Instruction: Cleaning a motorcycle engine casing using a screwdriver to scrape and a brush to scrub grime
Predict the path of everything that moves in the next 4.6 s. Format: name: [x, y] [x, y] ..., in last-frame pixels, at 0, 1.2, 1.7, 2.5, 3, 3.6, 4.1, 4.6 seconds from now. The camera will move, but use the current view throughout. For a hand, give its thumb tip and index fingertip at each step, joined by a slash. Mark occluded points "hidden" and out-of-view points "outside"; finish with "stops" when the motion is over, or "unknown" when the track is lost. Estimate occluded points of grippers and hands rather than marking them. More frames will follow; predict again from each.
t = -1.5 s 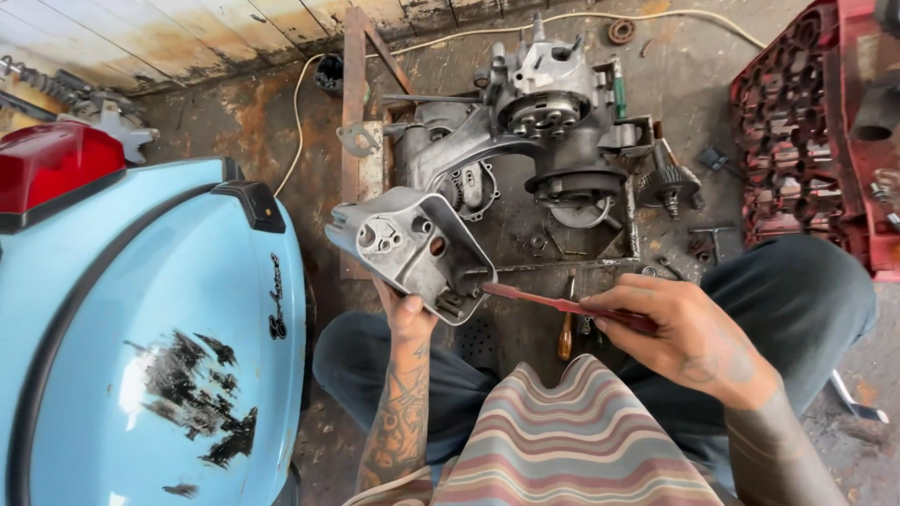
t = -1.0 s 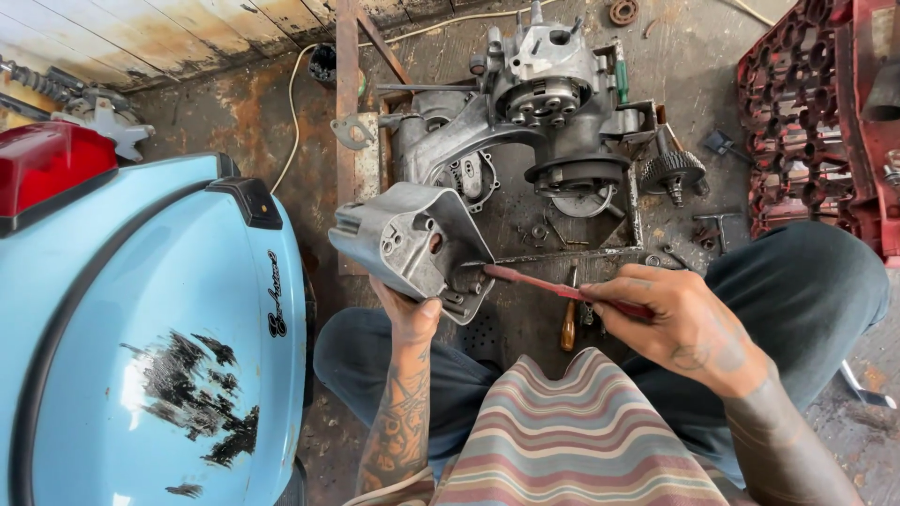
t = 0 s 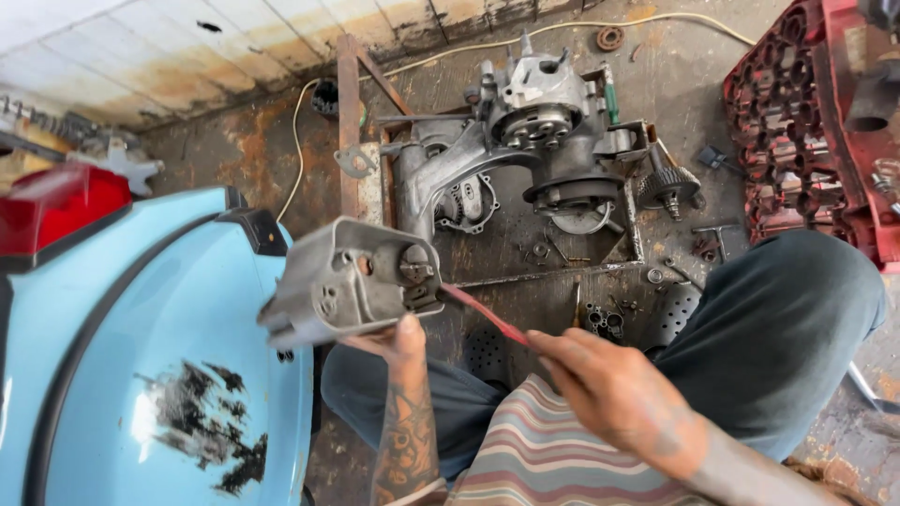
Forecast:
gray metal engine casing: [354, 284] [419, 310] [390, 308] [357, 287] [372, 276] [470, 294] [482, 295] [484, 300]
red toothbrush: [503, 326] [491, 372] [478, 372] [493, 356] [506, 346] [499, 316] [499, 292] [498, 306]
left hand: [409, 310]/[335, 308] [437, 388]/[423, 322] [421, 381]/[408, 326] [399, 346]/[341, 291] [400, 330]/[337, 274] [453, 322]/[453, 263] [461, 334]/[453, 254] [458, 339]/[448, 253]
right hand: [551, 372]/[530, 336] [553, 409]/[524, 380] [543, 412]/[509, 373] [551, 395]/[524, 366] [560, 387]/[534, 359] [562, 352]/[538, 324] [555, 335]/[536, 301] [561, 344]/[537, 313]

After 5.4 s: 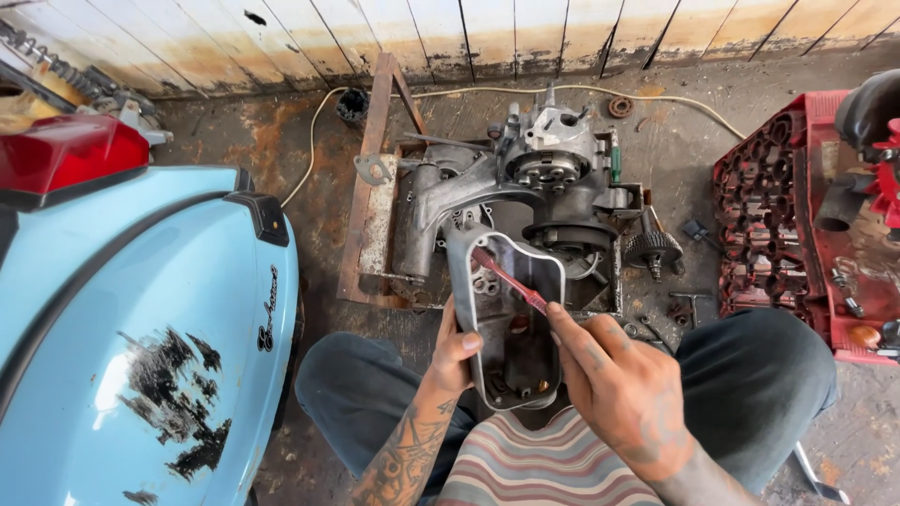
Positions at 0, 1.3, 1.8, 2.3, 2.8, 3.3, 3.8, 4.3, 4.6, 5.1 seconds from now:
gray metal engine casing: [506, 315] [447, 282] [445, 261] [473, 282] [474, 288] [487, 250] [468, 271] [460, 273] [456, 274] [435, 264]
red toothbrush: [525, 291] [564, 313] [668, 250] [690, 248] [678, 261] [634, 262] [616, 259] [486, 274] [495, 263] [485, 292]
left hand: [477, 341]/[486, 276] [442, 327]/[425, 255] [392, 268]/[423, 228] [449, 262]/[541, 226] [447, 249]/[531, 226] [473, 267]/[449, 229] [474, 309]/[423, 237] [471, 308]/[425, 248] [478, 311]/[416, 256] [463, 304]/[391, 267]
right hand: [568, 336]/[557, 302] [617, 369]/[608, 328] [689, 299]/[661, 271] [706, 297]/[683, 271] [696, 316]/[678, 291] [652, 310]/[633, 295] [631, 318]/[622, 283] [540, 332]/[520, 287] [536, 311]/[522, 267] [535, 344]/[512, 298]

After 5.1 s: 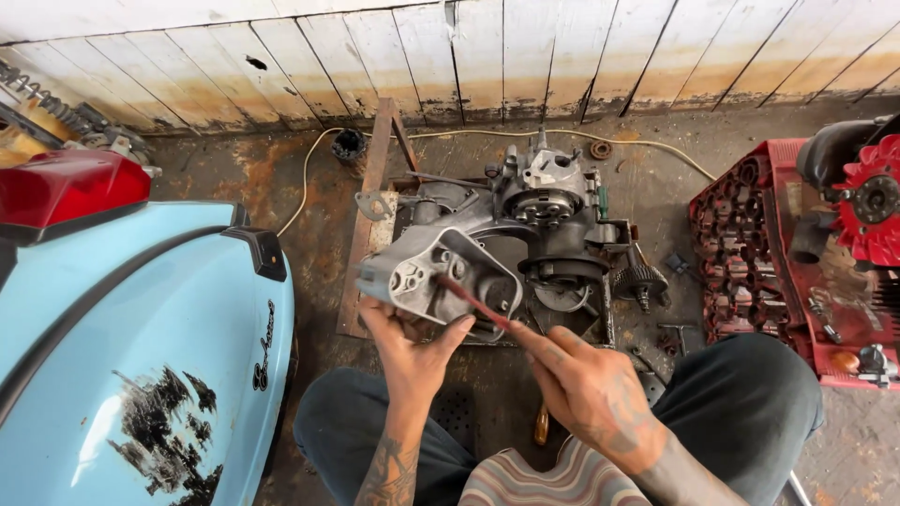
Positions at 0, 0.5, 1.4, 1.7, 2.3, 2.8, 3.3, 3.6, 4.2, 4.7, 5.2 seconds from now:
gray metal engine casing: [442, 285] [436, 295] [398, 276] [410, 236] [415, 239] [436, 242] [441, 237] [457, 238] [457, 240] [467, 252] [421, 247]
red toothbrush: [489, 312] [498, 325] [672, 305] [630, 239] [589, 284] [526, 272] [487, 258] [510, 252] [535, 265] [538, 256] [603, 232]
left hand: [468, 324]/[398, 288] [458, 340]/[380, 300] [348, 266]/[390, 237] [356, 235]/[393, 205] [375, 256]/[389, 229] [408, 263]/[407, 226] [408, 250]/[427, 223] [422, 248]/[437, 228] [416, 250]/[434, 230] [430, 260]/[441, 241] [373, 253]/[411, 236]
right hand: [538, 362]/[516, 317] [549, 380]/[532, 333] [715, 350]/[694, 332] [656, 280]/[641, 267] [622, 327]/[617, 300] [556, 304]/[547, 285] [526, 290]/[514, 273] [545, 283]/[542, 263] [571, 294]/[574, 271] [577, 277]/[572, 259] [635, 250]/[624, 237]

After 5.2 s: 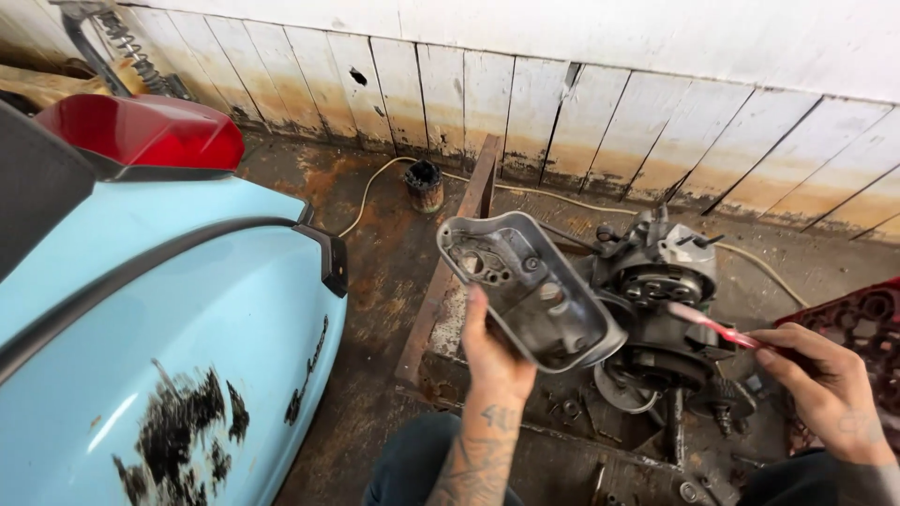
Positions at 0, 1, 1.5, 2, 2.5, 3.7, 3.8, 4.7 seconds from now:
gray metal engine casing: [527, 292] [661, 358] [644, 375] [656, 387] [655, 385] [616, 376] [613, 377] [590, 370]
red toothbrush: [723, 330] [755, 385] [722, 368] [854, 333] [715, 377] [696, 407] [700, 403] [668, 426]
left hand: [478, 284]/[511, 277] [645, 348]/[649, 327] [626, 362]/[628, 339] [603, 348]/[649, 336] [619, 358]/[644, 346] [550, 347]/[587, 312] [547, 351]/[584, 319] [535, 363]/[563, 319]
right hand: [764, 361]/[749, 343] [787, 428]/[789, 408] [764, 415]/[767, 388] [883, 395]/[878, 388] [771, 430]/[770, 401] [750, 460]/[756, 433] [753, 457]/[762, 433] [731, 484]/[729, 449]

